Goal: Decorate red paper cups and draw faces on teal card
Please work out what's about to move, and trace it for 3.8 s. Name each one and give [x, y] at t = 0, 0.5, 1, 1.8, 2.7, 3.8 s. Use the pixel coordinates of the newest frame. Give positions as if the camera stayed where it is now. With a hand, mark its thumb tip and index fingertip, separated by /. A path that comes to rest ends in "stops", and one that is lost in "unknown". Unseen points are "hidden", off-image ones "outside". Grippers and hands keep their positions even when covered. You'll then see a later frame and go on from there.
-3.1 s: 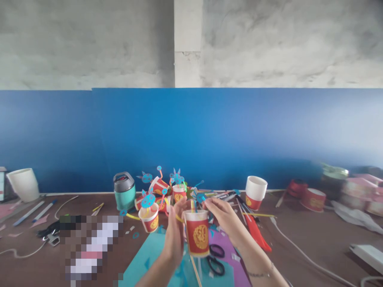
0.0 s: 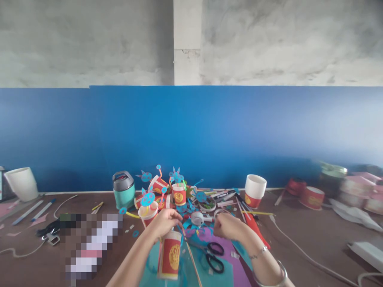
red paper cup with yellow straw arms: [170, 254] [169, 252] [178, 260] [162, 260] [149, 239] [149, 239]
black-handled scissors: [212, 254] [209, 256] [214, 239] [225, 226] [216, 237] hidden
left hand: [182, 222]/[183, 221] [175, 219]/[179, 222] [194, 242]/[194, 223] [167, 234]/[183, 228] outside outside/[195, 257]
right hand: [217, 235]/[220, 238] [212, 265]/[197, 241] [225, 242]/[213, 238] [234, 232]/[220, 227] [221, 232]/[213, 228] unknown

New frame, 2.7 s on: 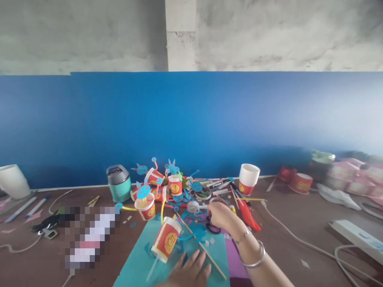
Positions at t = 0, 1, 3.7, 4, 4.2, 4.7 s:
black-handled scissors: [210, 224] hidden [209, 212] stops
teal card sheet: [180, 255] [182, 253] [194, 246] stops
long wooden stick: [201, 246] hidden [195, 217] stops
left hand: [204, 284]/[211, 269] outside/[191, 242] [233, 273]/[223, 249] [219, 272]/[222, 261] [210, 276]/[219, 267] [185, 273]/[190, 241]

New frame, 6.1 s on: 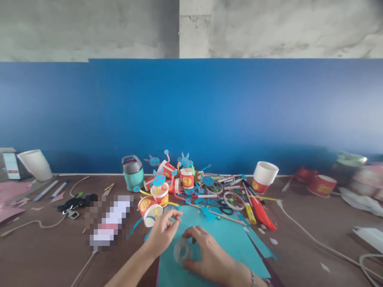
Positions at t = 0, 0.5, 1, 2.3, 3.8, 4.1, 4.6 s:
small clear tape roll: [183, 251] [185, 250] [190, 244] [189, 252] [183, 247] [183, 246] [181, 251]
left hand: [180, 221]/[183, 217] [180, 275]/[189, 239] [190, 262]/[194, 236] [194, 282]/[194, 238] [181, 270]/[184, 240] [181, 270]/[185, 240] [177, 272]/[185, 243]
right hand: [188, 267]/[183, 242] [197, 233]/[193, 231] [207, 215]/[203, 218] [201, 224]/[197, 229] [209, 197]/[203, 195] [205, 202]/[203, 202] [202, 200]/[205, 191]

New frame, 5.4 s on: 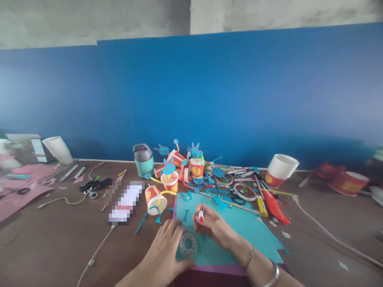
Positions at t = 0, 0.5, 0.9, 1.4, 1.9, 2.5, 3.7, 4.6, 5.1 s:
white marker with red end: [201, 216] [198, 227] [198, 229] [198, 227] [199, 227] [207, 207] [186, 214] [169, 227] [172, 224]
right hand: [197, 217]/[198, 212] [193, 222]/[196, 222] [193, 223]/[195, 222] [193, 224]/[196, 222] [193, 222]/[196, 223] [197, 207]/[189, 213] [178, 220]/[181, 225] [167, 234]/[172, 240] [169, 230]/[174, 236]

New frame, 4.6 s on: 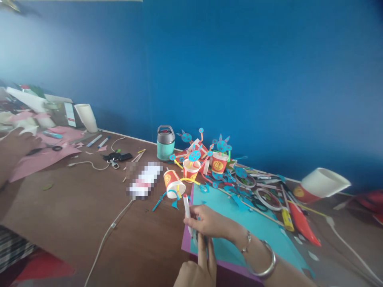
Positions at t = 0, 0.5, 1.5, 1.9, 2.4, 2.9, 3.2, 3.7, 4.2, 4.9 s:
white marker with red end: [188, 214] [191, 212] [200, 207] [194, 211] [192, 213] [198, 207] [205, 208] [224, 221] [233, 239] [238, 241]
left hand: [202, 260]/[210, 242] [204, 263]/[210, 240] [201, 263]/[209, 239] [203, 261]/[210, 240] [204, 264]/[210, 240] [201, 263]/[211, 240] [204, 269]/[210, 240] outside/[211, 240] outside/[209, 240] outside/[208, 240]
right hand: [186, 221]/[189, 227] [187, 217]/[191, 223] [195, 210]/[197, 218] [189, 215]/[193, 223] [188, 216]/[192, 224] [195, 210]/[198, 218] [200, 209]/[199, 215] [214, 220]/[213, 227] [221, 232]/[219, 240] [228, 239]/[220, 230]

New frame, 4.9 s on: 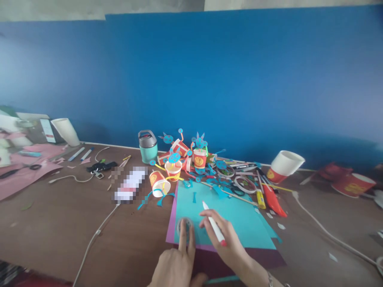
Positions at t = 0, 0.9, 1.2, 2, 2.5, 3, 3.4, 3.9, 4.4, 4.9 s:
white marker with red end: [214, 224] [192, 219] [197, 218] [172, 262] [172, 258] [175, 262] [185, 269] [202, 264] [210, 245] [212, 231]
left hand: [197, 276]/[192, 230] [183, 228]/[182, 229] [186, 233]/[180, 231] [196, 236]/[182, 227] [197, 236]/[182, 227] [194, 238]/[182, 227] stops
right hand: [206, 224]/[199, 217] [190, 240]/[184, 211] [195, 234]/[191, 210] [177, 261]/[171, 257] [176, 260]/[171, 254] [177, 261]/[174, 259] [187, 261]/[182, 268] [195, 263]/[195, 278] [200, 248]/[202, 262] [201, 232]/[203, 244]

